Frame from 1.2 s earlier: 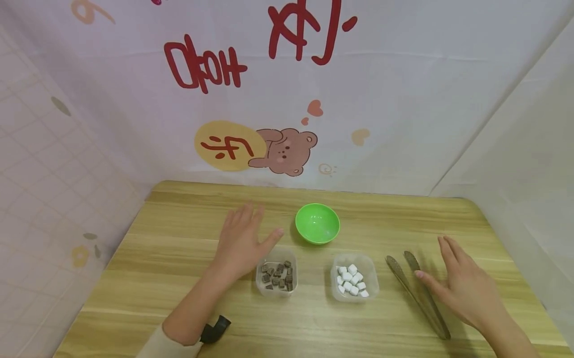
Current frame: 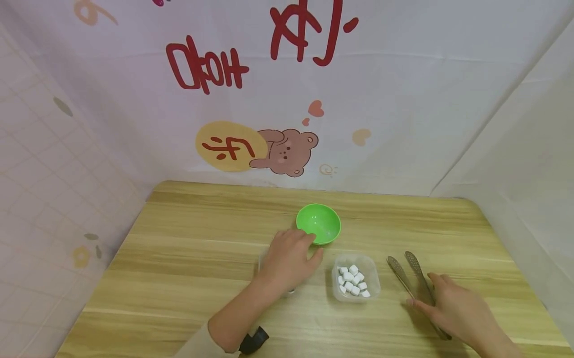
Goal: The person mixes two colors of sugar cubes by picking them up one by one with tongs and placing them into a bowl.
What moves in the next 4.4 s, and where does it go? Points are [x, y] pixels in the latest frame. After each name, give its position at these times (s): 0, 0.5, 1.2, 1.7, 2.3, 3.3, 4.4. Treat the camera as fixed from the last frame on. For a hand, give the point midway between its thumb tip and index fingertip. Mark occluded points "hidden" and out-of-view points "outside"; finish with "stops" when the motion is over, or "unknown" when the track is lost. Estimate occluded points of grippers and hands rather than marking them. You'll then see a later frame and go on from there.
metal tongs: [420, 292] [419, 292] [422, 289] [427, 279] [435, 269] [426, 266] [390, 272]
left hand: [318, 248] [328, 263] [334, 271] stops
right hand: [422, 289] [421, 297] [425, 293] [434, 287] [439, 274] [427, 270] [394, 275]

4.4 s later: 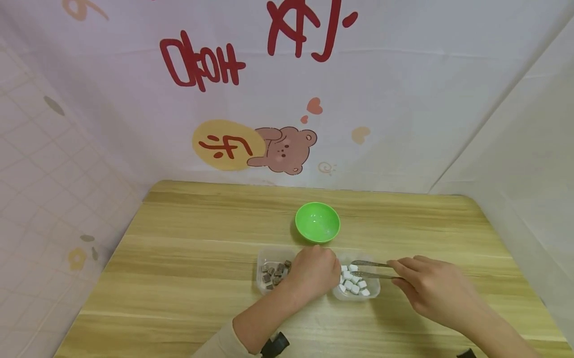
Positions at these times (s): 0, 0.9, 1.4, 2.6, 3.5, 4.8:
metal tongs: [391, 271] [375, 274] [380, 267] [367, 230] [397, 257] [377, 279]
white sugar cube: hidden [348, 274] [347, 267] [305, 230] stops
right hand: [394, 274] [382, 278] [387, 269] [371, 235] [403, 261] [395, 292]

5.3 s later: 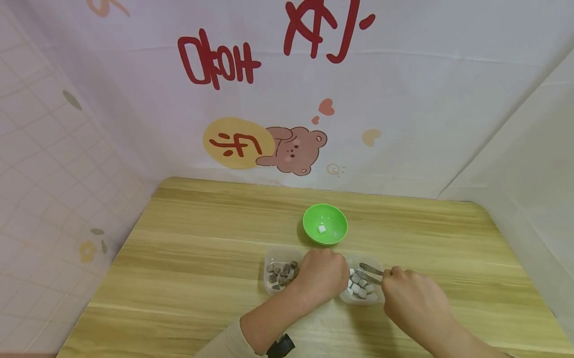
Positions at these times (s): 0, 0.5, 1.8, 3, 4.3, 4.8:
metal tongs: [386, 281] [398, 278] [376, 239] [399, 269] [382, 282] [377, 279]
white sugar cube: hidden [363, 265] [319, 224] stops
right hand: [402, 294] [405, 290] [380, 244] [404, 271] [389, 291] [388, 288]

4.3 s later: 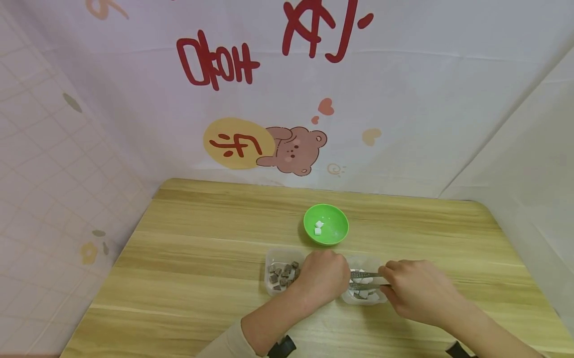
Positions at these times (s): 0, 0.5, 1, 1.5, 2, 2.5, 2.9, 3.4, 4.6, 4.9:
metal tongs: [383, 281] [378, 279] [377, 279] [388, 277] [394, 255] [373, 229] [370, 232] [391, 238] [390, 271] [385, 271]
white sugar cube: hidden hidden hidden [353, 273] [354, 247] [338, 219] [321, 234] stops
right hand: [390, 291] [389, 288] [388, 287] [395, 286] [402, 262] [378, 235] [374, 235] [396, 241] [394, 271] [392, 278]

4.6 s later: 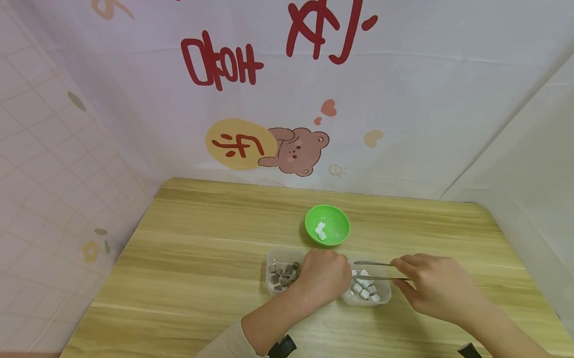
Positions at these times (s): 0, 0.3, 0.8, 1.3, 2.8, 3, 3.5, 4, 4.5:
metal tongs: [392, 272] [386, 273] [380, 271] [394, 271] [380, 237] [389, 241] [402, 260] [399, 276] [388, 281]
white sugar cube: hidden hidden [355, 271] [357, 266] [329, 228] stops
right hand: [395, 273] [393, 279] [392, 281] [395, 274] [385, 240] [391, 242] [407, 263] [402, 282] [399, 288]

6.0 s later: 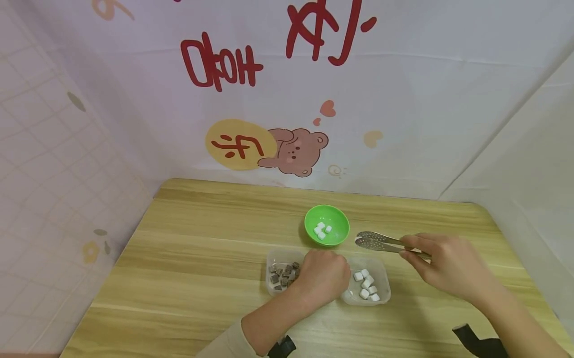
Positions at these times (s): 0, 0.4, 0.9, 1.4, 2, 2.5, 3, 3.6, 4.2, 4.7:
metal tongs: [397, 246] [378, 227] [383, 231] [401, 244] [401, 263] [384, 271] [372, 281] [376, 280] [397, 264] [375, 230]
white sugar cube: [359, 239] [343, 219] [327, 234] stops
white sugar cube: hidden hidden hidden hidden hidden hidden hidden [362, 293] [362, 272] [338, 226]
right hand: [400, 250] [384, 233] [387, 236] [407, 249] [409, 271] [406, 266] [387, 276] [392, 275] [410, 273] [382, 237]

